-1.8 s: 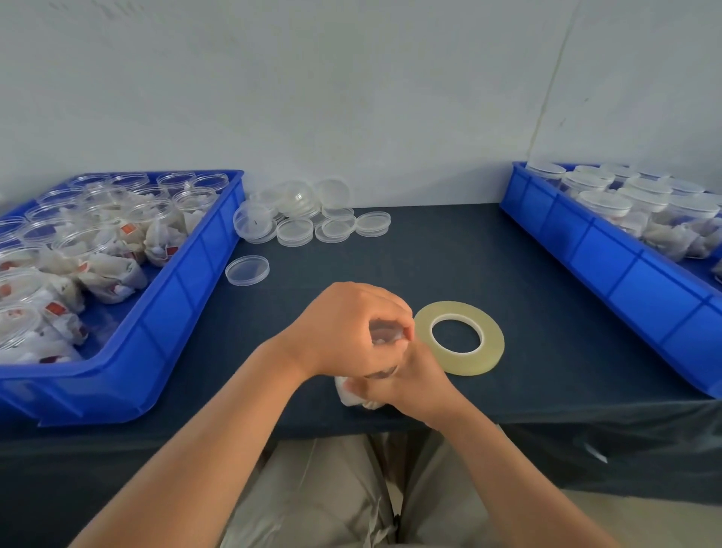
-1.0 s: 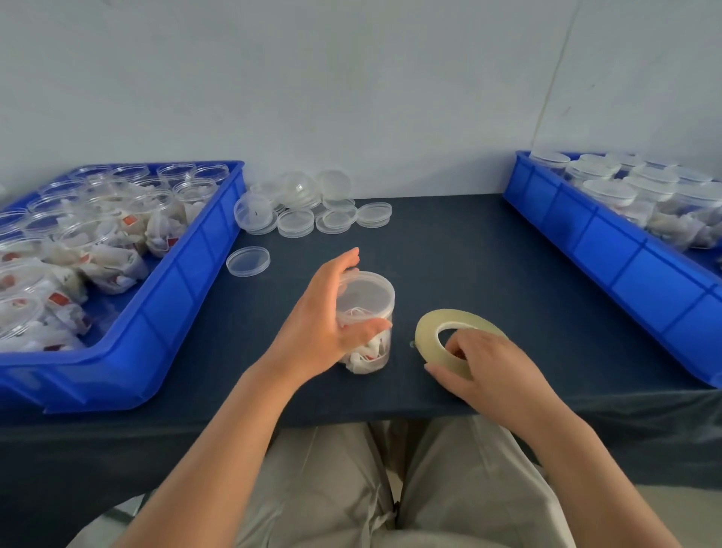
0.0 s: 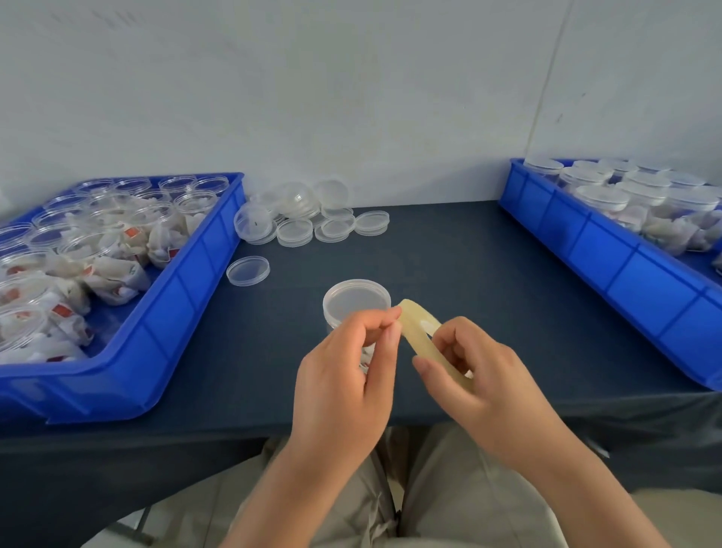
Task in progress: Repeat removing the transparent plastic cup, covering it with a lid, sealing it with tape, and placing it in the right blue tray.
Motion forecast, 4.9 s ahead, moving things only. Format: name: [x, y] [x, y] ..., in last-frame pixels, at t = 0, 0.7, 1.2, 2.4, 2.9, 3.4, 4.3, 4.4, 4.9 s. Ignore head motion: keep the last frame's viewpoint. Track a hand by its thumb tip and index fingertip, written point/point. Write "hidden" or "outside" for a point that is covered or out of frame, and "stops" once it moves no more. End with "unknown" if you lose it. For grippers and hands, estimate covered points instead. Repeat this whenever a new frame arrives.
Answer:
lidded clear plastic cup of tea bags: [358, 322] [358, 322] [370, 330] [388, 365] [379, 372] [361, 382] [384, 376] [392, 373] [376, 367]
roll of yellowish tape: [435, 342] [429, 352] [445, 344] [457, 358] [454, 366] [440, 363] [454, 351] [455, 347] [443, 356]
left hand: [389, 326]/[397, 321] [392, 336]/[401, 344] [395, 335]/[349, 292] [419, 343]/[383, 303] [395, 333]/[375, 308] [363, 327]/[358, 315] [372, 326]/[370, 299] [392, 334]/[382, 303] [402, 332]/[363, 282]
right hand: [420, 368]/[437, 361] [427, 347]/[402, 346] [436, 336]/[415, 343] [426, 345]/[415, 349] [425, 357]/[417, 350] [429, 354]/[419, 330] [432, 352]/[419, 323] [432, 350]/[422, 319] [421, 356]/[419, 323]

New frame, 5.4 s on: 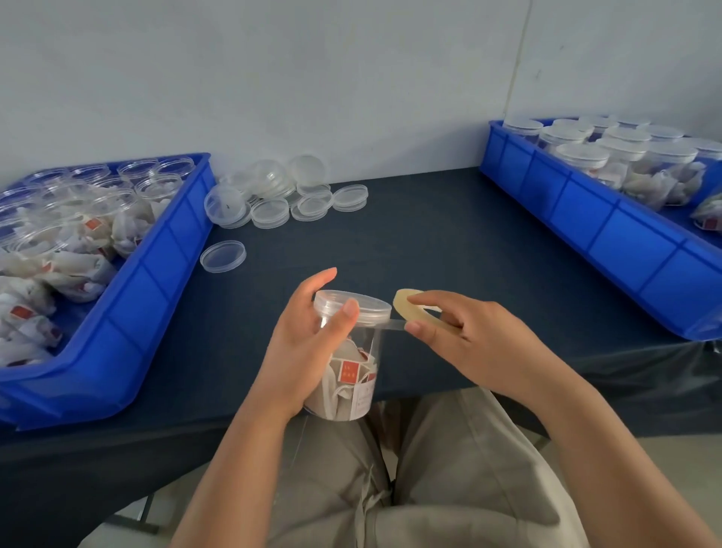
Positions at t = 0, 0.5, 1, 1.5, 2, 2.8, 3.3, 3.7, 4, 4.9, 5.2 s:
lidded clear plastic cup of tea bags: [346, 356] [357, 349] [359, 318] [337, 334] [356, 356] [355, 323] [349, 345] [357, 347] [356, 330] [351, 360] [357, 345]
roll of yellowish tape: [429, 313] [430, 326] [418, 330] [432, 308] [434, 328] [416, 326] [423, 317] [424, 320] [415, 323] [423, 328] [424, 324]
left hand: [352, 302]/[334, 260] [363, 309]/[352, 279] [396, 319]/[340, 257] [335, 290]/[327, 259] [345, 299]/[363, 299] [387, 316]/[334, 263] [365, 316]/[346, 267] [365, 299]/[361, 275] [398, 334]/[358, 265] [347, 304]/[349, 278] [343, 299]/[351, 271]
right hand: [415, 317]/[407, 292] [401, 317]/[386, 293] [396, 318]/[387, 308] [414, 319]/[412, 284] [405, 324]/[390, 303] [391, 330]/[392, 293] [411, 326]/[399, 288] [400, 323]/[393, 291] [390, 325]/[395, 296] [396, 330]/[387, 303] [400, 320]/[391, 302]

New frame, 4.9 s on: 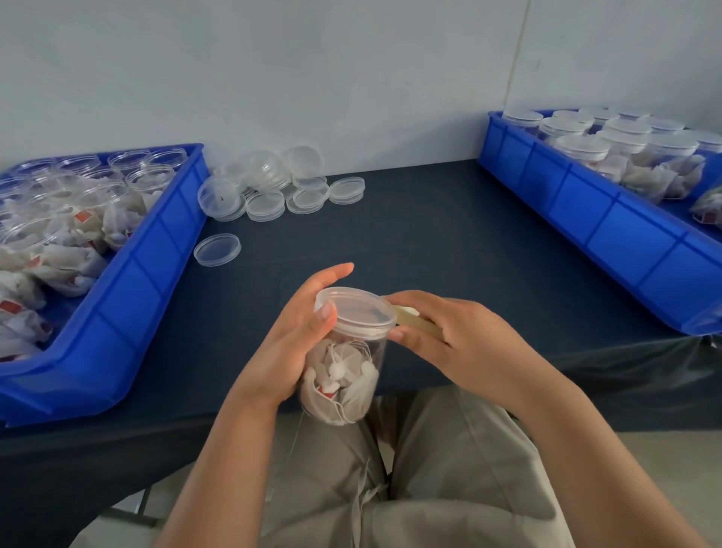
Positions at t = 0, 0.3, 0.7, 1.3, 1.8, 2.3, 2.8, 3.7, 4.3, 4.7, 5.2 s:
lidded clear plastic cup of tea bags: [346, 356] [352, 340] [347, 324] [335, 333] [346, 338] [337, 333] [346, 332] [359, 329] [352, 350] [336, 340] [363, 352]
roll of yellowish tape: [420, 323] [420, 319] [404, 325] [408, 315] [416, 316] [400, 314] [408, 318] [447, 309] [443, 303] [434, 301] [435, 304]
left hand: [342, 299]/[345, 272] [338, 293]/[347, 265] [378, 318]/[333, 249] [344, 289]/[335, 263] [372, 322]/[350, 273] [365, 315]/[331, 276] [390, 320]/[338, 280] [404, 335]/[352, 291] [382, 327]/[338, 288] [357, 308]/[319, 282] [357, 300]/[345, 283]
right hand: [392, 325]/[383, 298] [396, 315]/[387, 296] [381, 321]/[383, 303] [399, 315]/[390, 290] [396, 317]/[401, 298] [389, 321]/[376, 315] [398, 319]/[381, 321] [412, 311]/[398, 313] [402, 320]/[390, 305] [382, 312]/[389, 287] [374, 312]/[367, 278]

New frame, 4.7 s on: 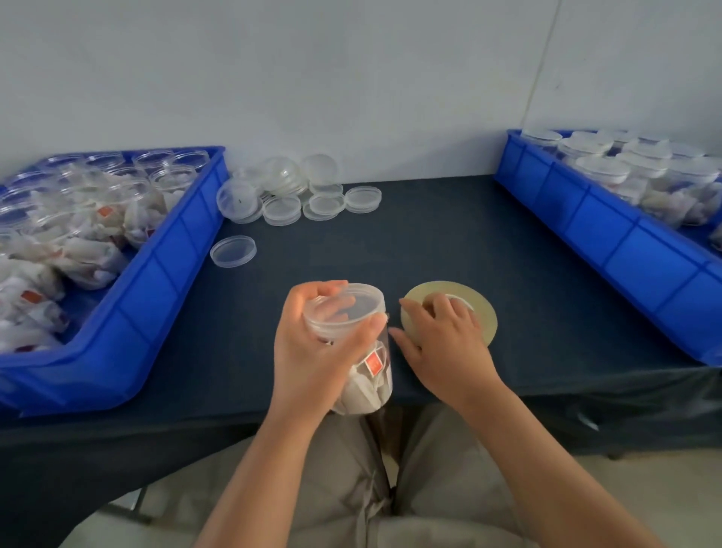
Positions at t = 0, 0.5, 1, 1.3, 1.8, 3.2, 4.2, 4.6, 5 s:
lidded clear plastic cup of tea bags: [353, 349] [379, 363] [375, 377] [378, 376] [454, 300] [618, 189] stops
clear plastic cup of tea bags: [82, 252] [82, 252] [82, 252] [82, 252] [82, 252] [82, 252] [82, 252] [78, 247] [126, 153]
left hand: [378, 319]/[341, 292] [380, 312]/[367, 294] [357, 299]/[370, 294] [363, 297]/[375, 293] [339, 289]/[353, 257] [326, 325]/[341, 323] [57, 251]/[51, 228] [77, 254]/[66, 255] [125, 183]/[130, 174]
right hand: [397, 324]/[404, 298] [396, 325]/[388, 290] [421, 305]/[393, 302] [415, 311]/[397, 306] [431, 328]/[482, 228] [570, 129]/[592, 112] [324, 334]/[361, 351] [327, 333]/[360, 349] [310, 340]/[324, 313]

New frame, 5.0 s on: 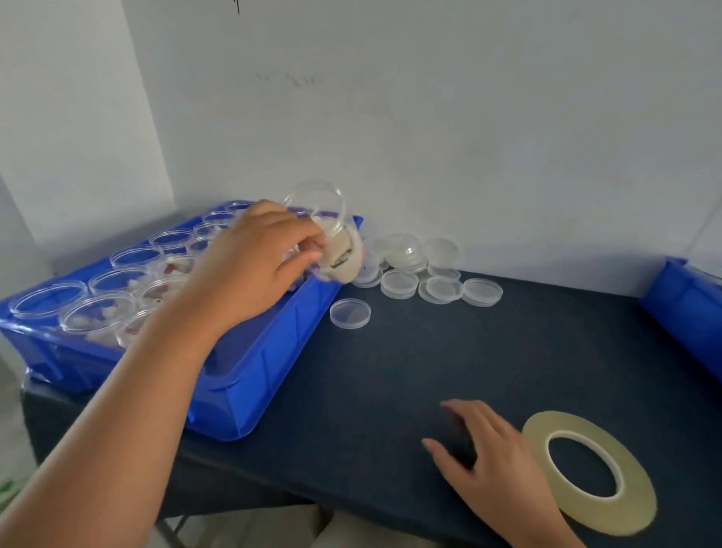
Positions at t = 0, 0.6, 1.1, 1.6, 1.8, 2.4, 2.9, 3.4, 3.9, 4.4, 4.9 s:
clear plastic cup of tea bags: [327, 232] [459, 402] [459, 403] [462, 410] [462, 413] [463, 411] [478, 422] [479, 427] [475, 427] [467, 467] [492, 433]
translucent round plastic lid: [350, 313] [348, 310] [370, 342] [372, 321] [376, 339] [398, 335] [476, 385] [483, 397] [478, 398] [480, 433] [490, 401]
left hand: [316, 253]/[319, 246] [388, 327]/[382, 306] [381, 357]/[372, 319] [367, 311]/[371, 325] [364, 309]/[371, 323] [422, 338]/[422, 319] [529, 439]/[503, 368] [530, 425]/[515, 406] [521, 443]/[520, 379] [519, 445]/[522, 447] [571, 437]/[505, 361]
right hand: [426, 443]/[440, 413] [425, 452]/[468, 382] [426, 449]/[473, 380] [430, 455]/[478, 382] [429, 454]/[477, 382] [428, 453]/[476, 380] [431, 450]/[466, 387] [445, 450]/[460, 408] [438, 450]/[466, 392] [446, 469]/[450, 427] [439, 457]/[468, 392]

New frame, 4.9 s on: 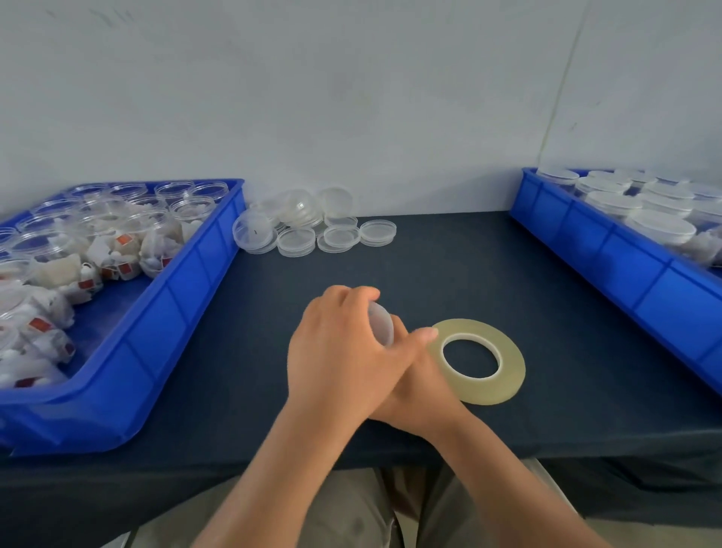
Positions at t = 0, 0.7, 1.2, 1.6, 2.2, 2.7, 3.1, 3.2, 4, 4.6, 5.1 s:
roll of yellowish tape: [473, 360] [473, 360] [473, 360] [470, 360] [455, 360] [444, 363] [444, 364] [442, 364] [460, 353] [456, 356] [468, 354]
clear plastic cup of tea bags: [372, 353] [370, 355] [366, 349] [360, 346] [359, 326] [359, 326] [359, 326] [359, 326] [359, 326] [390, 364] [409, 361]
translucent round plastic lid: [370, 324] [371, 320] [368, 317] [361, 308] [357, 301] [357, 301] [357, 301] [357, 301] [357, 301] [392, 318] [412, 323]
left hand: [436, 334]/[380, 285] [407, 321]/[375, 284] [397, 336]/[379, 285] [401, 335]/[383, 286] [425, 358]/[408, 323] [404, 341]/[402, 335] [410, 342]/[407, 340] [402, 340]/[400, 342] [363, 339]/[339, 311] [395, 320]/[369, 284] [446, 357]/[406, 297]
right hand: [334, 391]/[347, 322] [346, 389]/[354, 335] [338, 378]/[359, 324] [434, 398]/[450, 354] [443, 387]/[469, 391] [427, 383]/[452, 390] [428, 379]/[448, 389] [423, 383]/[445, 388] [444, 362]/[425, 367] [443, 361]/[439, 385] [445, 358]/[441, 375]

